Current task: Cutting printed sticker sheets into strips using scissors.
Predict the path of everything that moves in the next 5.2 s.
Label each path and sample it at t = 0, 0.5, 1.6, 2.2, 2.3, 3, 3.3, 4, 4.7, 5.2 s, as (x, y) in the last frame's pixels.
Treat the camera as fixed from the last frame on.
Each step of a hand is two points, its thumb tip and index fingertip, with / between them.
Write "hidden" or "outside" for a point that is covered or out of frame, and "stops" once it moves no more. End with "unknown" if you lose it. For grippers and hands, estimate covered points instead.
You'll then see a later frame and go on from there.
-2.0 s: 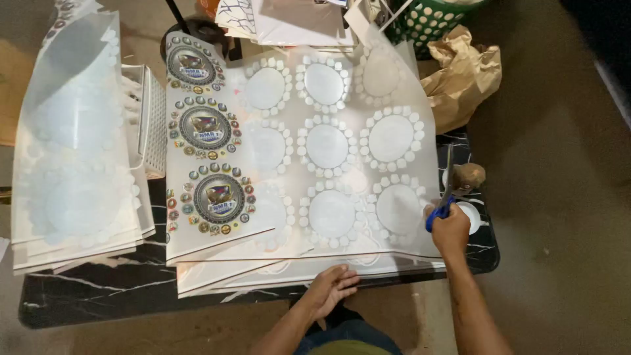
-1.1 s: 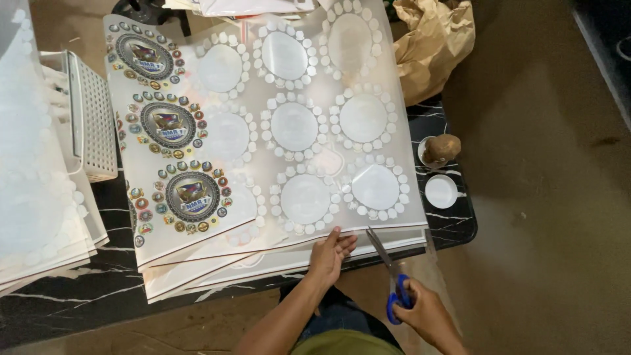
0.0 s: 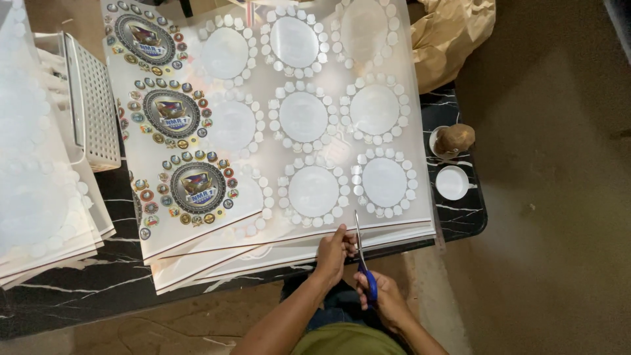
blue-handled scissors: (364, 267) (363, 257) (357, 217) (352, 178) (352, 174) (349, 143) (345, 120) (341, 95) (331, 54) (353, 155)
translucent sticker sheet with round emblems: (270, 120) (272, 124) (275, 128) (274, 132) (274, 131) (275, 131) (271, 134) (257, 145) (235, 155) (238, 142)
left hand: (342, 226)/(352, 237) (345, 234)/(353, 247) (342, 242)/(349, 257) (342, 248)/(346, 264) (340, 248)/(345, 263) (338, 255)/(344, 268) (337, 260)/(344, 273) (333, 271)/(339, 285) (336, 277)/(342, 285) (332, 263)/(343, 277)
right hand: (362, 277)/(355, 279) (361, 267)/(355, 270) (356, 224)/(353, 236) (350, 183)/(350, 194) (348, 179)/(349, 190) (346, 145)/(345, 157) (343, 123)/(341, 136) (338, 100)/(339, 113) (326, 58)/(330, 71) (341, 175)/(359, 170)

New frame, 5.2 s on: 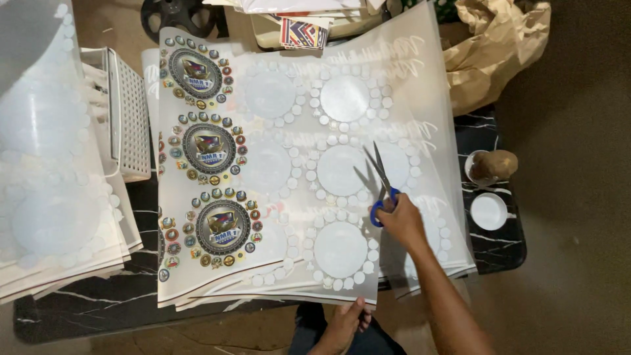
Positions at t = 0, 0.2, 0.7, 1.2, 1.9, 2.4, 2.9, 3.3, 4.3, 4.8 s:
blue-handled scissors: (385, 187) (377, 187) (467, 237) (378, 342) (376, 333) (374, 327) (375, 330) (371, 320) (377, 335) (376, 330)
translucent sticker sheet with round emblems: (268, 170) (273, 172) (319, 165) (317, 167) (314, 170) (316, 172) (312, 172) stops
left hand: (359, 296)/(369, 311) (365, 307)/(373, 313) (349, 275)/(362, 277) (357, 285)/(362, 288) (355, 288)/(360, 292) (357, 294)/(360, 304) (355, 293)/(358, 304) (354, 294)/(357, 303) (353, 290)/(360, 293) (355, 288)/(360, 292)
right hand: (373, 209)/(391, 203) (375, 210)/(385, 199) (448, 248)/(461, 248) outside (372, 346)/outside (371, 341)/(371, 350) (373, 347)/(371, 353) (371, 336)/(366, 339) outside (382, 350)/(372, 354)

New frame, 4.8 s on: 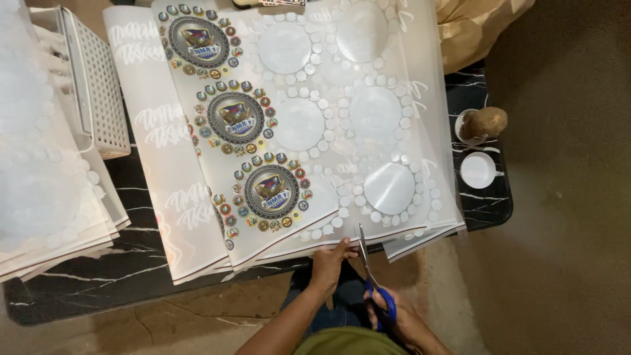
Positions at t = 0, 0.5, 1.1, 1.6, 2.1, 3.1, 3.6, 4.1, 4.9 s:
blue-handled scissors: (370, 277) (371, 276) (361, 254) (359, 243) (354, 212) (339, 136) (332, 95) (327, 78) (329, 48)
translucent sticker sheet with round emblems: (299, 124) (299, 126) (299, 126) (297, 128) (296, 128) (291, 131) (285, 133) (275, 136) (272, 148)
left hand: (348, 239)/(353, 244) (345, 240)/(352, 240) (347, 245)/(351, 256) (347, 246)/(349, 255) (345, 249)/(349, 252) (345, 254)/(345, 256) (342, 260)/(341, 255) (340, 263)/(338, 253) (338, 260)/(336, 247)
right hand: (376, 293)/(366, 300) (377, 292)/(367, 298) (363, 270)/(359, 275) (358, 255)/(356, 264) (353, 220)/(355, 232) (337, 140)/(340, 153) (329, 100)/(332, 113) (326, 83)/(324, 95) (319, 59)/(328, 74)

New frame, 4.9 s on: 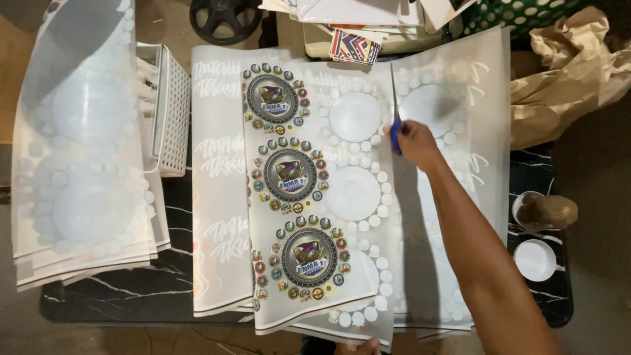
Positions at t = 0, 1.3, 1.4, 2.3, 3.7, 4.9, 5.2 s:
blue-handled scissors: (396, 116) (433, 172) (441, 171) (469, 173) (410, 353) (399, 331) (398, 321)
translucent sticker sheet with round emblems: (320, 195) (341, 194) (345, 193) (328, 191) (341, 187) (340, 196) (338, 198)
left hand: (373, 327)/(371, 309) (288, 313)/(290, 295) (275, 316)/(277, 303) (285, 314)/(289, 301) (385, 308)/(390, 308) (386, 323)/(387, 333) (385, 330)/(387, 338)
right hand: (385, 126)/(391, 139) (423, 196)/(429, 188) (427, 193)/(435, 185) (450, 188)/(462, 195) outside (397, 346)/(390, 349) (396, 334)/(393, 345)

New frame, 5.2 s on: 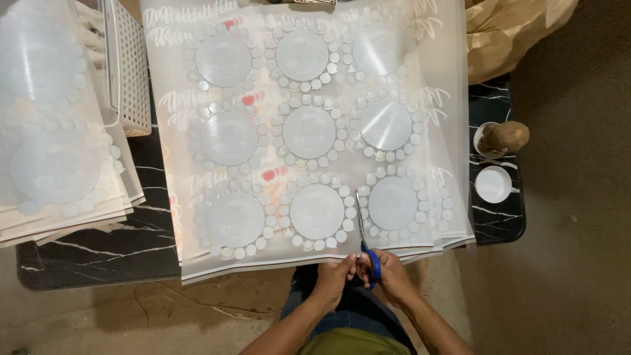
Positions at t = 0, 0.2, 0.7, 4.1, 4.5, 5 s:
blue-handled scissors: (364, 244) (362, 233) (353, 201) (360, 143) (404, 147) (390, 306)
translucent sticker sheet with round emblems: (306, 136) (305, 137) (300, 141) (263, 150) (311, 129) (337, 125)
left hand: (354, 256)/(356, 263) (353, 256)/(356, 257) (348, 261)/(348, 260) (342, 270)/(342, 258) (309, 248)/(321, 249) (330, 240)/(339, 240)
right hand: (362, 254)/(360, 266) (360, 243)/(359, 253) (349, 208)/(352, 221) (347, 159)/(367, 164) (392, 169)/(402, 162) (398, 301)/(389, 310)

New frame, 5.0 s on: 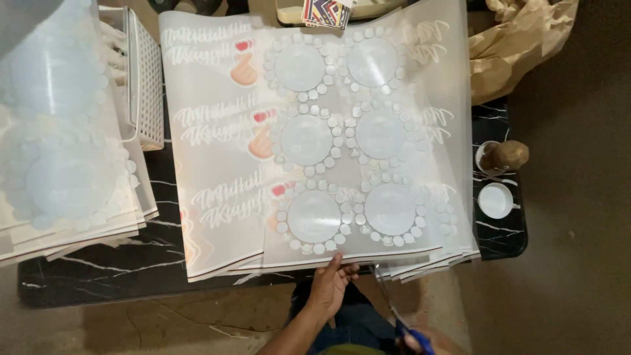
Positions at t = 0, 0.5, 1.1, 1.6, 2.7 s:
blue-handled scissors: (399, 320) (368, 293) (363, 277) (359, 271) (349, 218)
translucent sticker sheet with round emblems: (343, 143) (347, 145) (343, 151) (340, 155) (325, 160)
left hand: (339, 255)/(346, 255) (351, 256)/(353, 257) (349, 267)/(349, 278) (347, 272)/(346, 282) (344, 285)/(344, 291)
right hand: (407, 316)/(398, 325) (367, 305)/(359, 311) (365, 292)/(358, 297) (360, 284)/(354, 292) (346, 225)/(348, 236)

